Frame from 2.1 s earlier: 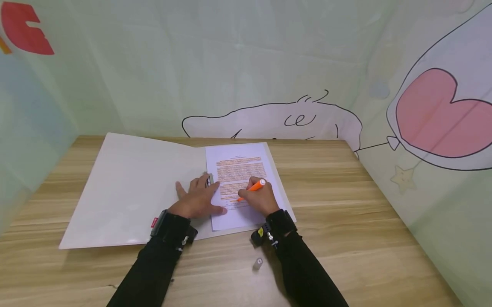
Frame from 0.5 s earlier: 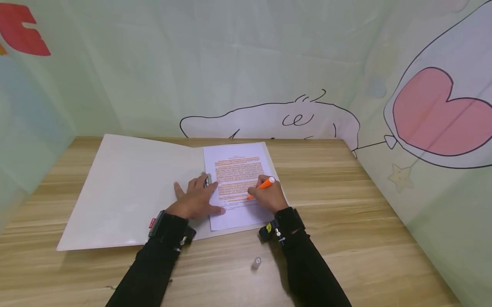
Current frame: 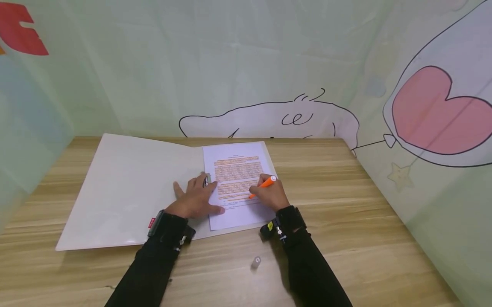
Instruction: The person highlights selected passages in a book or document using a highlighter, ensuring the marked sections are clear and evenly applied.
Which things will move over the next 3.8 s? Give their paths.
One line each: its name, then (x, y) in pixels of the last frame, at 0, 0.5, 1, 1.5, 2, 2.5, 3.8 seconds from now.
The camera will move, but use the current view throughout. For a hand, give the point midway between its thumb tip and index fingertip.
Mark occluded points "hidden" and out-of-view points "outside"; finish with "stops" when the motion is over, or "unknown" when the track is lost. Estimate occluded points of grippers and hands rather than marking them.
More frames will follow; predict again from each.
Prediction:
orange highlighter: (264, 185) (267, 184) (270, 184) (271, 184) (274, 184) (277, 182) (246, 188)
right hand: (247, 189) (250, 189) (253, 188) (255, 188) (257, 188) (259, 187) (226, 191)

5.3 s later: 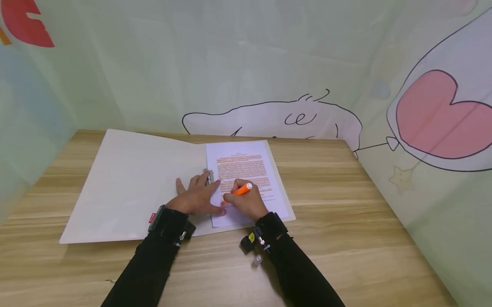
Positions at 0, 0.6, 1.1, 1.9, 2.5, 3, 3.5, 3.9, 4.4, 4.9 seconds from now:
orange highlighter: (239, 193) (240, 192) (242, 192) (246, 190) (248, 189) (249, 189) (253, 187) (261, 185) (253, 185) (251, 184)
right hand: (220, 196) (223, 196) (224, 195) (229, 194) (231, 193) (233, 192) (235, 192) (243, 188) (235, 187) (232, 187)

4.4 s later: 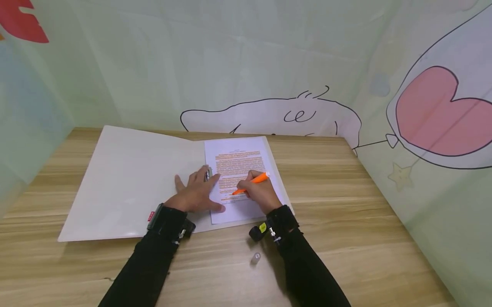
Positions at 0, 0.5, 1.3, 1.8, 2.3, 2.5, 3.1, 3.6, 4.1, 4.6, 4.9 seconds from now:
orange highlighter: (252, 183) (250, 182) (243, 186) (241, 189) (240, 189) (240, 189) (238, 191) (238, 190) stops
right hand: (234, 185) (230, 185) (225, 189) (222, 191) stops

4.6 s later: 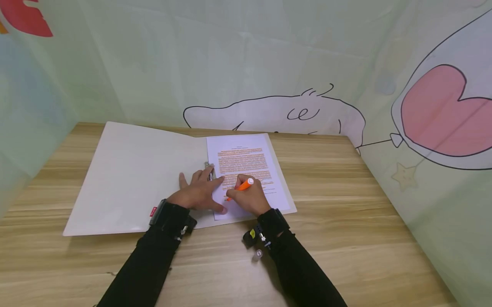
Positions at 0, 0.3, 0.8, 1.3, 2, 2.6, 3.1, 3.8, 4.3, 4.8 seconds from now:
orange highlighter: (242, 188) (244, 187) (245, 186) (247, 186) (249, 185) (253, 184) (260, 182) (283, 164) (291, 155) (300, 150)
right hand: (224, 192) (226, 191) (228, 190) (229, 190) (232, 189) (235, 189) (242, 186) (260, 165) (267, 155) (276, 148)

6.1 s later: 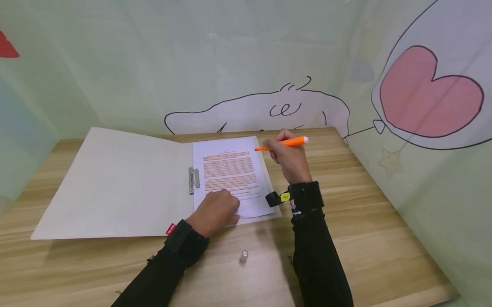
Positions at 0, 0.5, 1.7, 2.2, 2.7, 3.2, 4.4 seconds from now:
orange highlighter: (283, 144) (283, 144) (288, 143) (289, 144) (288, 145) (284, 145) (272, 149)
printed page with highlighted text: (229, 177) (228, 173) (224, 170) (207, 164) (179, 176) (177, 175) (165, 176)
left hand: (226, 212) (224, 202) (227, 190) (181, 167) (158, 181) (150, 192) (196, 193)
right hand: (259, 143) (261, 144) (266, 142) (267, 141) (265, 142) (261, 143) (249, 148)

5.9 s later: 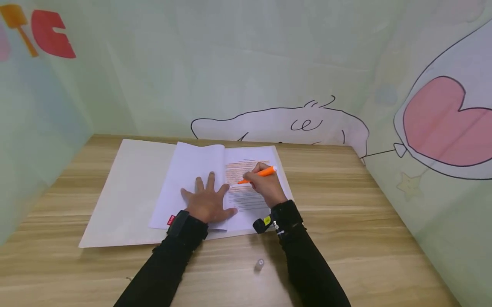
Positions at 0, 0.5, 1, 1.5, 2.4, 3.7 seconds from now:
orange highlighter: (258, 175) (245, 183) (245, 183) (242, 185) (245, 184) (250, 184)
right hand: (239, 175) (228, 186) (228, 186) (226, 187) (229, 187) (234, 187)

